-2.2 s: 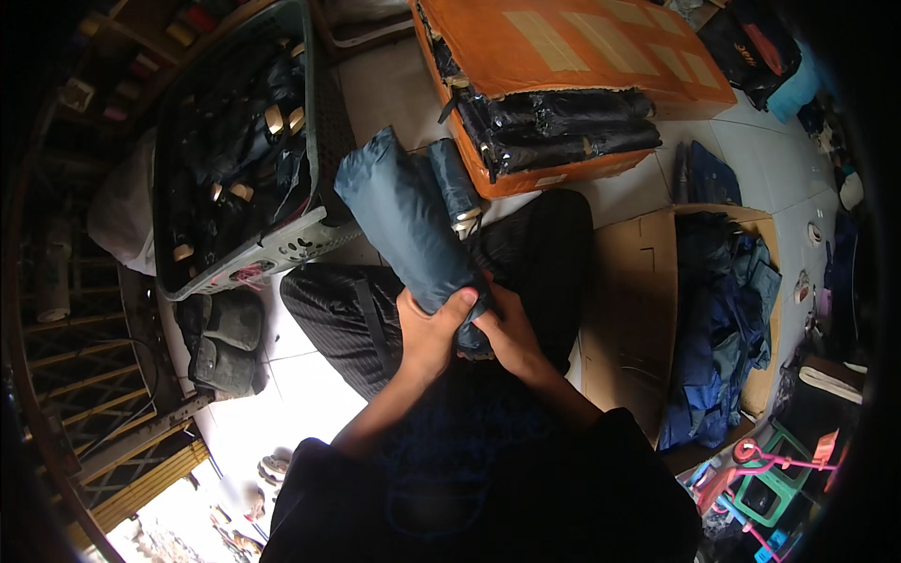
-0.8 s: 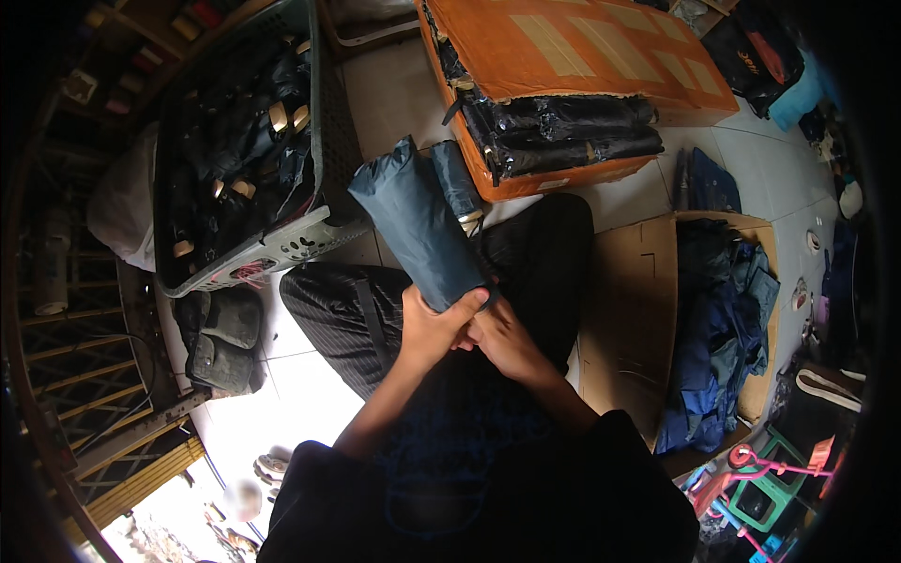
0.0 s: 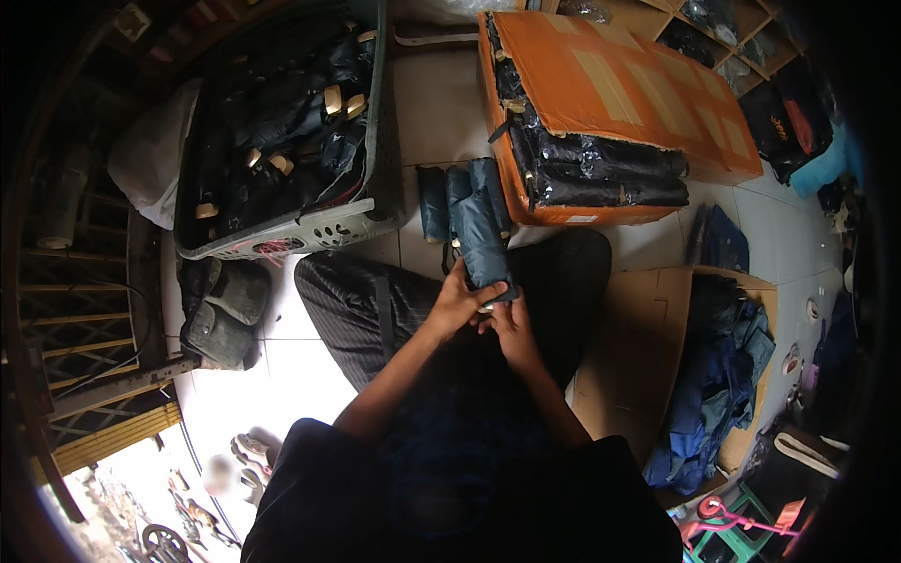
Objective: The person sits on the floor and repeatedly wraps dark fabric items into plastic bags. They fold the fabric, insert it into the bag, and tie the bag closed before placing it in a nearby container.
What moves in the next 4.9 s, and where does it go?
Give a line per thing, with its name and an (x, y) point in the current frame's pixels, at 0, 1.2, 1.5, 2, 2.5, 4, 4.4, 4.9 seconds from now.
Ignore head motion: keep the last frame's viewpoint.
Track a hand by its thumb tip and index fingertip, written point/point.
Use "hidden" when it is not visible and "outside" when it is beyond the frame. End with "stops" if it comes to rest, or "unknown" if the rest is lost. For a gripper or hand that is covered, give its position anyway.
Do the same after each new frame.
folded umbrella in blue-grey sleeve: (480, 249) hidden hidden (457, 195) (446, 163) (440, 114) stops
folded umbrella in dark sleeve: (432, 203) (428, 194) (426, 165) (422, 110) (413, 114) stops
folded umbrella in dark sleeve: (459, 190) (455, 192) (448, 159) (445, 95) (443, 70) stops
folded umbrella in blue-grey sleeve: (490, 194) (487, 200) (481, 172) (469, 108) (468, 97) stops
blue-grey umbrella sleeve: hidden hidden hidden hidden hidden hidden (715, 282) (510, 259)
left hand: (499, 284)/(483, 266) (466, 244)/(439, 201) (460, 217)/(441, 175) (455, 152)/(445, 120) (440, 183)/(428, 173) (455, 255)/(464, 242) (515, 292)/(528, 259) (474, 266)/(481, 257)
right hand: (489, 299)/(491, 281) (497, 227)/(493, 233) (487, 202)/(493, 205) (473, 149)/(479, 151) (443, 185)/(454, 176) (718, 324)/(729, 307) (736, 289)/(742, 274) (560, 234)/(557, 216)

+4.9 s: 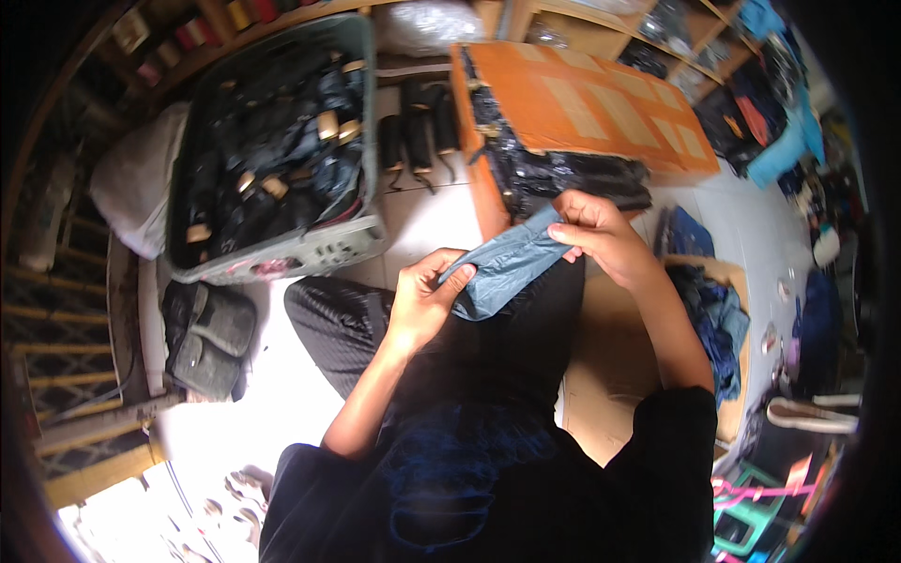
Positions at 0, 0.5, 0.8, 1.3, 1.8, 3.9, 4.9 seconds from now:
blue-grey umbrella sleeve: (507, 263) (399, 272) (350, 276) (365, 296) (384, 312) (442, 259) (439, 260)
dark folded umbrella with tan handle: hidden hidden hidden hidden hidden (502, 318) (488, 330)
left hand: (475, 272)/(479, 265) (349, 289)/(349, 276) (329, 264)/(354, 254) (357, 285)/(350, 290) (380, 281)/(365, 275) (442, 311)/(443, 290) (449, 298)/(437, 296)
right hand: (550, 237)/(546, 222) (427, 228)/(427, 216) (363, 294)/(359, 269) (393, 279)/(394, 265) (387, 280)/(390, 269) (524, 283)/(488, 300) (480, 341)/(474, 298)

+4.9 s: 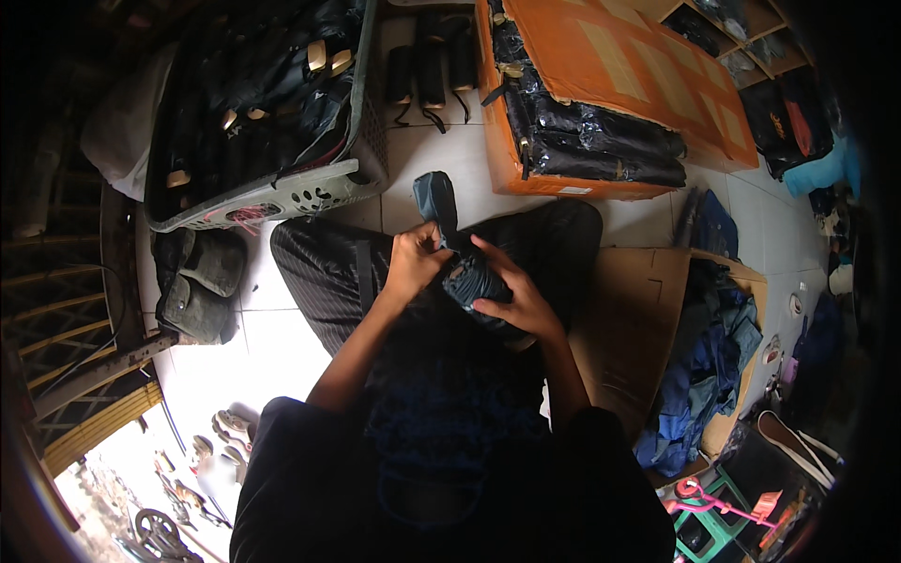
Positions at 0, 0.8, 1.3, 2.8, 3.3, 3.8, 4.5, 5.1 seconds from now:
blue-grey umbrella sleeve: (438, 208) (447, 229) (457, 237) (435, 213) (445, 213) (435, 231) (443, 221) (430, 225)
left hand: (446, 250)/(432, 248) (434, 259)/(424, 257) (442, 263)/(434, 261) (450, 262)/(444, 257) (446, 270)/(450, 257) (446, 271)/(444, 263) (448, 271)/(444, 267) (440, 272)/(424, 256)
right hand: (472, 306)/(472, 255) (471, 291)/(483, 250) (475, 283)/(486, 254) (475, 286)/(488, 248) (484, 303)/(484, 255) (482, 301)/(485, 254) (476, 298)/(494, 248) (456, 311)/(487, 256)

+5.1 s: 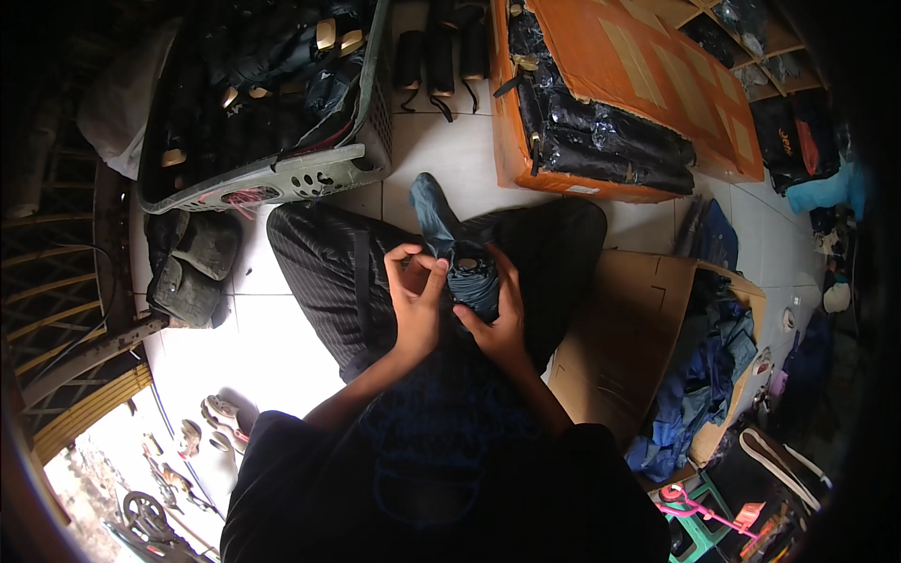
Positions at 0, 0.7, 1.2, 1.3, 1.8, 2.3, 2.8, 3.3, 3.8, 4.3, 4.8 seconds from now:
blue-grey umbrella sleeve: (435, 217) (450, 214) (465, 213) (466, 218) (479, 217) (477, 230) (486, 229) (487, 226) (488, 218) (480, 218) (493, 221)
dark folded umbrella with tan handle: (474, 289) (472, 284) (472, 290) (474, 292) (478, 293) (480, 292) (487, 297) stops
left hand: (442, 265)/(427, 248) (440, 260)/(460, 263) (451, 260)/(467, 260) (455, 263)/(467, 267) (461, 259)/(468, 270) (465, 261)/(464, 272) (473, 267)/(472, 274) (476, 268)/(471, 277) (479, 272)/(478, 272) (480, 276)/(479, 273) (485, 282)/(490, 270)
right hand: (456, 307)/(492, 252) (458, 299)/(489, 251) (480, 288)/(498, 256) (487, 286)/(500, 258) (494, 275)/(505, 258) (489, 281)/(500, 262) (514, 273)/(513, 259) (517, 267)/(518, 259) (517, 282)/(520, 278) (516, 283)/(518, 277) (511, 272)/(516, 259)

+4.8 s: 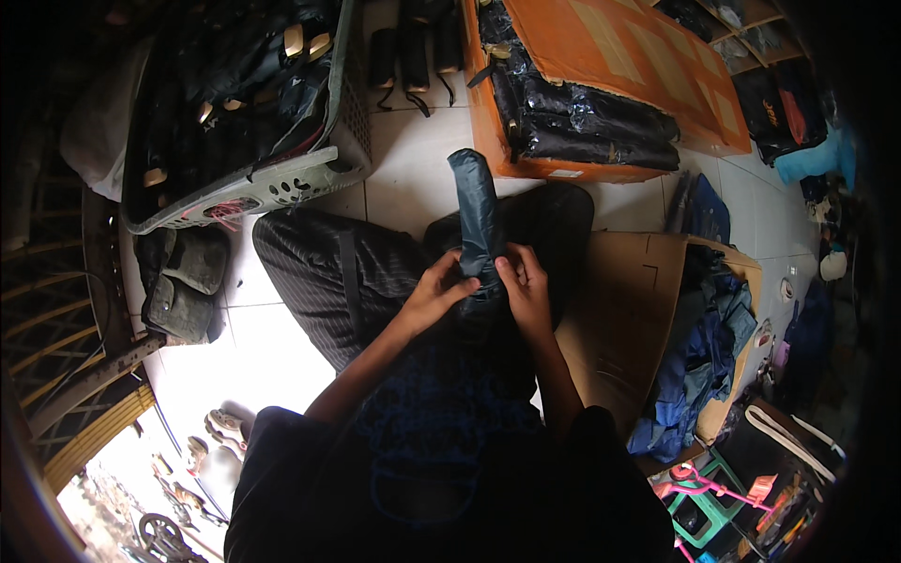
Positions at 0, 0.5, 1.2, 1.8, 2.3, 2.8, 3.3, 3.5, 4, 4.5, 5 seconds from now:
blue-grey umbrella sleeve: (476, 213) (448, 222) (439, 217) (440, 224) (429, 207) (431, 204) (420, 209) (427, 207) (438, 209) (396, 207) (396, 204)
dark folded umbrella with tan handle: (481, 291) (468, 289) (466, 285) (460, 287) (462, 278) (458, 271) (455, 272) (458, 273) (465, 268) (437, 261) (434, 258)
left hand: (473, 274)/(477, 262) (451, 253)/(468, 250) (460, 264)/(449, 249) (448, 258)/(447, 253) (441, 259)/(447, 247) (445, 250)/(440, 235) (422, 253)/(434, 237) (426, 253)/(433, 240) (434, 263)/(444, 253) (443, 246)/(440, 233) (439, 251)/(448, 220)
right hand: (499, 262)/(503, 248) (476, 279)/(491, 255) (456, 299)/(480, 262) (454, 305)/(475, 271) (459, 291)/(484, 255) (445, 296)/(477, 254) (449, 298)/(480, 255) (451, 298)/(483, 252) (463, 296)/(495, 256) (453, 289)/(461, 271) (449, 288)/(458, 257)

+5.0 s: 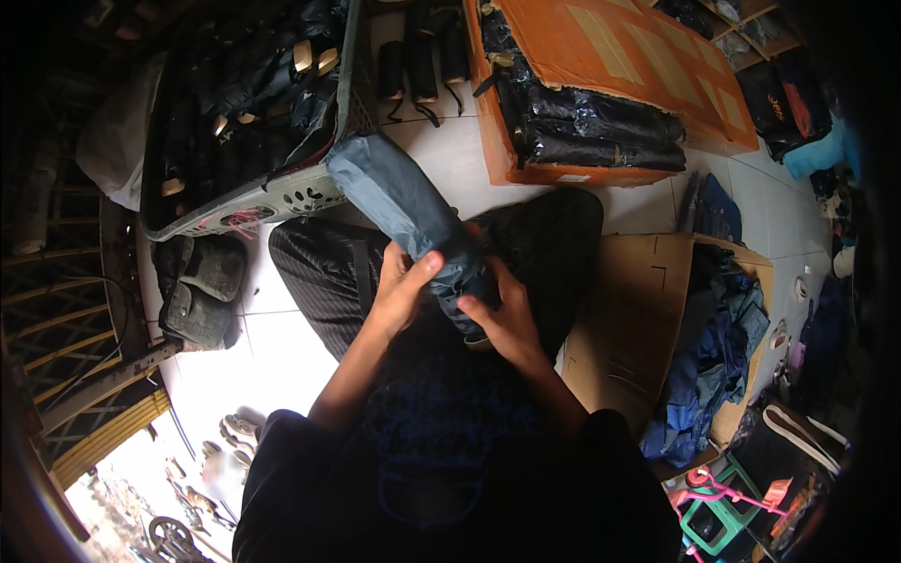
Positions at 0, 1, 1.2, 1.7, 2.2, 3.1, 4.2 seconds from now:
blue-grey umbrella sleeve: (405, 211) (412, 201) (409, 212) (419, 225) (417, 216) (394, 208) (400, 203)
dark folded umbrella with tan handle: (443, 263) (438, 244) (433, 248) (433, 252) (426, 238) (401, 219) (404, 212)
left hand: (447, 255)/(457, 225) (481, 258)/(474, 227) (481, 274)/(476, 236) (474, 285)/(478, 254) (461, 254)/(464, 222) (448, 253)/(455, 215) (460, 246)/(459, 231)
right hand: (458, 292)/(468, 263) (459, 294)/(458, 278) (460, 300)/(461, 284) (460, 295)/(461, 286) (453, 304)/(452, 270) (448, 295)/(440, 271) (442, 293)/(441, 259)

